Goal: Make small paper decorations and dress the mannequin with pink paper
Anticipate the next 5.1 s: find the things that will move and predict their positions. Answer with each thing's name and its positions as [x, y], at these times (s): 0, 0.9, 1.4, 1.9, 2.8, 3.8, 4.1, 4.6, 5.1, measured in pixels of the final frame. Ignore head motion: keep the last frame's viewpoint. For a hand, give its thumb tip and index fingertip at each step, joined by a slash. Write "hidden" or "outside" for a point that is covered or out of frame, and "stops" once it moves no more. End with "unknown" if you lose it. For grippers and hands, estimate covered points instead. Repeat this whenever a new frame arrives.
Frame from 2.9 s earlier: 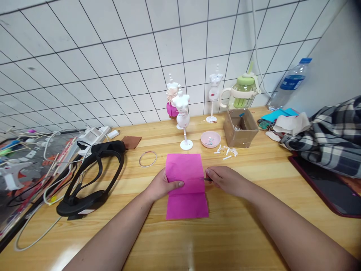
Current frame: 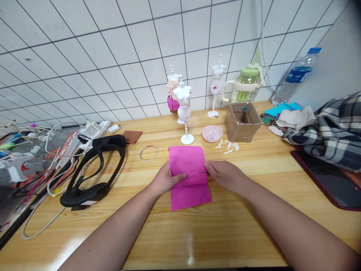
right hand: [205, 164]/[210, 176] [207, 164]/[211, 175] [206, 164]/[211, 175] [207, 164]/[212, 175] [208, 164]/[214, 176] [208, 164]/[213, 177] [206, 164]/[211, 176] [207, 164]/[210, 172] [206, 165]/[207, 166]

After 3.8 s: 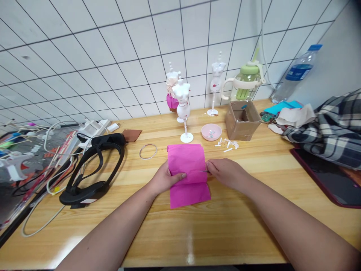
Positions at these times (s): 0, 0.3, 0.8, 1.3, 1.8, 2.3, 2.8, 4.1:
right hand: [207, 163]/[212, 175] [205, 163]/[210, 175] [206, 162]/[209, 171] [205, 163]/[206, 165] [204, 163]/[206, 167] [203, 164]/[203, 168] [203, 164]/[205, 170] [203, 164]/[203, 166]

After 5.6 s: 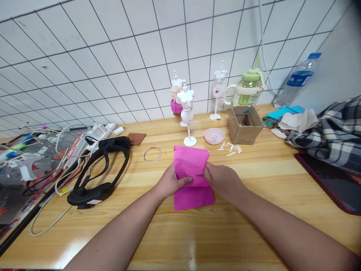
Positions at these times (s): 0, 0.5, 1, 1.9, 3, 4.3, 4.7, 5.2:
pink paper sheet: [193, 181] [194, 183] [195, 184] [196, 189] [196, 193] [199, 198] stops
black thread snips: [203, 176] [202, 177] [201, 179] [200, 181] [199, 182] stops
left hand: [194, 179]/[191, 167] [196, 179]/[193, 168] [197, 181]/[194, 169] [200, 183]/[197, 171] [201, 185]/[198, 173] [199, 190]/[201, 177] [200, 191]/[201, 182] [200, 191]/[202, 182]
right hand: [205, 169]/[207, 174] [203, 169]/[205, 173] [203, 171]/[206, 175] [202, 173]/[207, 178] [202, 175]/[207, 181] [201, 176]/[207, 184] stops

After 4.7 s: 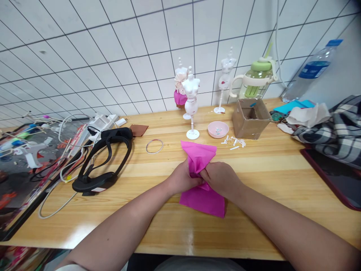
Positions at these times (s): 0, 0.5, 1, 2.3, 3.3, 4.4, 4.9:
pink paper sheet: [201, 190] [201, 191] [201, 191] [201, 184] [202, 191] [194, 173] [191, 162]
folded pink paper offcut: hidden hidden hidden hidden [198, 151] [149, 148] [149, 148]
black thread snips: [199, 175] [199, 176] [199, 176] [202, 170] [201, 170] [205, 174] [219, 158]
left hand: [202, 182]/[203, 174] [202, 183]/[204, 174] [202, 183]/[204, 173] [205, 176]/[203, 162] [205, 179]/[203, 167] [186, 180]/[196, 166] [187, 161]/[192, 164]
right hand: [201, 168]/[207, 176] [201, 169]/[207, 177] [201, 169]/[206, 175] [204, 165]/[206, 172] [204, 165]/[208, 172] [206, 174]/[205, 175] [211, 167]/[200, 153]

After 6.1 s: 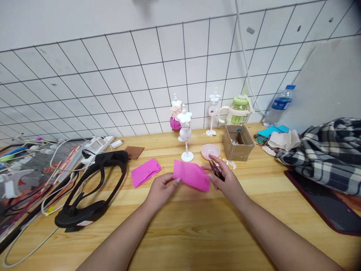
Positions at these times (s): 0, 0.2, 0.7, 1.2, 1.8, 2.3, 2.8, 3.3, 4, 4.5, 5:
pink paper sheet: [192, 175] [194, 179] [195, 183] [194, 183] [193, 184] [194, 186] [192, 185] [196, 183] [193, 196] [192, 191] [193, 189]
left hand: [182, 180]/[185, 180] [184, 184]/[185, 186] [180, 186]/[180, 172] [180, 191]/[183, 180] [188, 199]/[189, 196] [187, 190]/[187, 193] [185, 185]/[187, 174] [190, 192]/[193, 186] [192, 199]/[186, 194] [190, 191]/[187, 197] [189, 188]/[185, 191]
right hand: [207, 175]/[209, 158] [207, 179]/[207, 160] [216, 177]/[211, 169] [200, 205]/[194, 190] [204, 197]/[199, 193] [204, 190]/[201, 189] [202, 182]/[200, 180] [202, 180]/[200, 177] [199, 186]/[199, 188] [200, 189]/[196, 177] [200, 182]/[200, 182]

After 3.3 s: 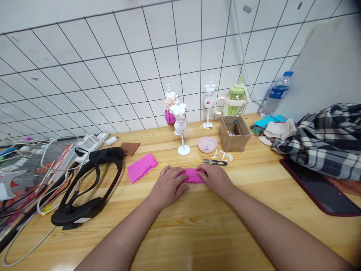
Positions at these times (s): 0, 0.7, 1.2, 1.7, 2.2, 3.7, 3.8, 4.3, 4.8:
pink paper sheet: [192, 175] [189, 188] [188, 184] [189, 182] [191, 183] [191, 180] [191, 186] [193, 190] [189, 194]
left hand: [187, 185]/[189, 179] [189, 191]/[183, 187] [186, 183]/[183, 189] [185, 181]/[182, 184] [189, 187]/[189, 185] [187, 182]/[186, 182] [187, 185]/[186, 176] [190, 185]/[184, 197] [194, 205]/[189, 203]
right hand: [199, 172]/[196, 170] [195, 179]/[195, 180] [196, 181]/[193, 170] [197, 175]/[196, 174] [193, 183]/[193, 171] [198, 178]/[198, 180] [199, 180]/[198, 183] [195, 176]/[197, 178] [194, 182]/[194, 184]

